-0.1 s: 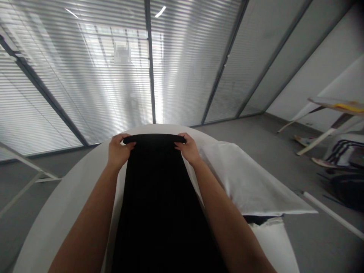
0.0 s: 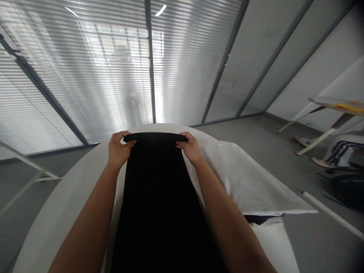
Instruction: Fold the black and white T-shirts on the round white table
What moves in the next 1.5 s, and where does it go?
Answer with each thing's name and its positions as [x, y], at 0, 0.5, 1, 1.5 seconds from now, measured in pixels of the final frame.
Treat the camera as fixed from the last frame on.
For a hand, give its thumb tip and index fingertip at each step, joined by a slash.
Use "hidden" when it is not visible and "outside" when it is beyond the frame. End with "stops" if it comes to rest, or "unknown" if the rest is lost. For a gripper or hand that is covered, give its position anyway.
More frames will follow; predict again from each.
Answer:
black T-shirt: [162, 205] [162, 215] [160, 217] [159, 217]
left hand: [134, 141]/[131, 135] [129, 165]/[132, 158] [142, 168]/[131, 174] [140, 162]/[134, 157]
right hand: [177, 142]/[178, 138] [190, 157]/[186, 156] [176, 160]/[182, 160] [156, 156]/[159, 147]

